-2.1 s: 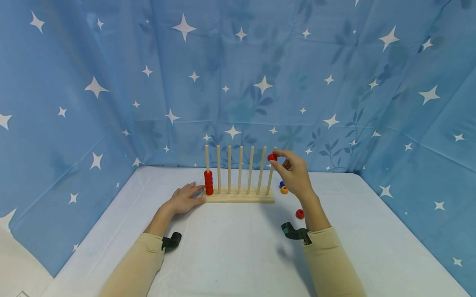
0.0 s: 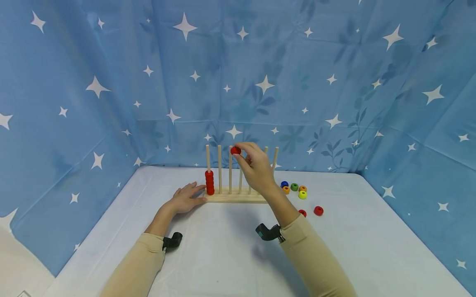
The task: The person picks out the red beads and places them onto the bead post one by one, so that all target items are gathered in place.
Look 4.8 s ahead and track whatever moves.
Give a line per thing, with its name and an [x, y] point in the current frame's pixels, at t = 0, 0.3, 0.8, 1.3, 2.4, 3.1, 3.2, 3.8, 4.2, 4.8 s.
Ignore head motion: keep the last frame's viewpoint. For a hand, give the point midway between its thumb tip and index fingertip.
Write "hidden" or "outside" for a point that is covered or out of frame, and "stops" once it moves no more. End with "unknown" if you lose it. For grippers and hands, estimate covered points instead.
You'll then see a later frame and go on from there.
red bead: [235, 151] [230, 150] [223, 148] [215, 146] [208, 146] stops
right hand: [236, 150] [232, 149] [225, 147] [216, 145] [209, 145] stops

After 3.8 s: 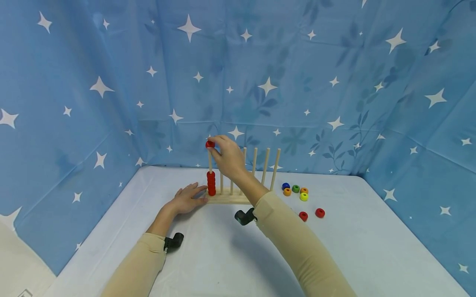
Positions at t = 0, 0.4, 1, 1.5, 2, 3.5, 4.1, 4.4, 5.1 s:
red bead: [210, 144] [209, 146] [209, 146] [210, 148] [210, 149] [211, 170] stops
right hand: [210, 144] [210, 145] [209, 145] [209, 148] [209, 148] [209, 146] [215, 143] [219, 145] [230, 158]

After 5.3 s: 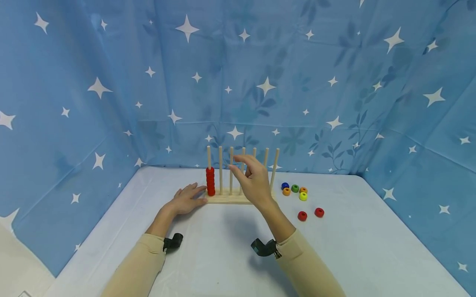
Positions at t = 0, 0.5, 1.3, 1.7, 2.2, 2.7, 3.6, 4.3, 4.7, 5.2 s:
right hand: [234, 162] [242, 162] [267, 156] [278, 155] [288, 156] [299, 164] [304, 181] [303, 199] [304, 207] [304, 215]

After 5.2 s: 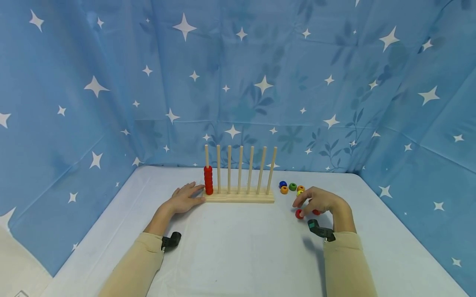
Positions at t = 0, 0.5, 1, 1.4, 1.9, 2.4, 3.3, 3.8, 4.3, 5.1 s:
red bead: [300, 214] [299, 213] [297, 210] [291, 199] [281, 189] [270, 177] [254, 170] [249, 166] [241, 168] [230, 163]
right hand: [302, 213] [303, 216] [300, 212] [293, 202] [283, 191] [271, 179] [254, 170] [249, 166] [242, 168] [230, 163]

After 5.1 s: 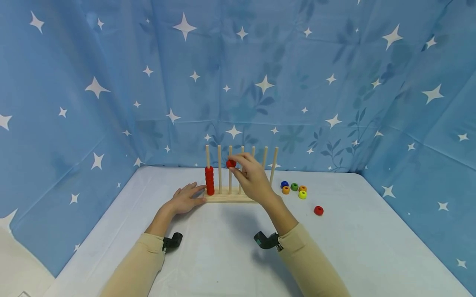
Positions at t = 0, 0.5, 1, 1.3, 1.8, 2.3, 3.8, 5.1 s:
red bead: [231, 163] [227, 158] [223, 154] [221, 152] [216, 149] [212, 148] [208, 145] [207, 146]
right hand: [231, 163] [228, 157] [225, 154] [222, 151] [216, 148] [213, 146] [209, 145] [207, 146]

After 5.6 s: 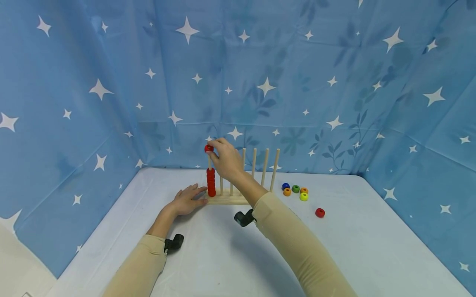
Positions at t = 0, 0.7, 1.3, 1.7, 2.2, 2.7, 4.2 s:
red bead: [209, 148] [209, 150] [210, 166] stops
right hand: [209, 148] [209, 150] [211, 145] [214, 146] [223, 153] [236, 160] [263, 153]

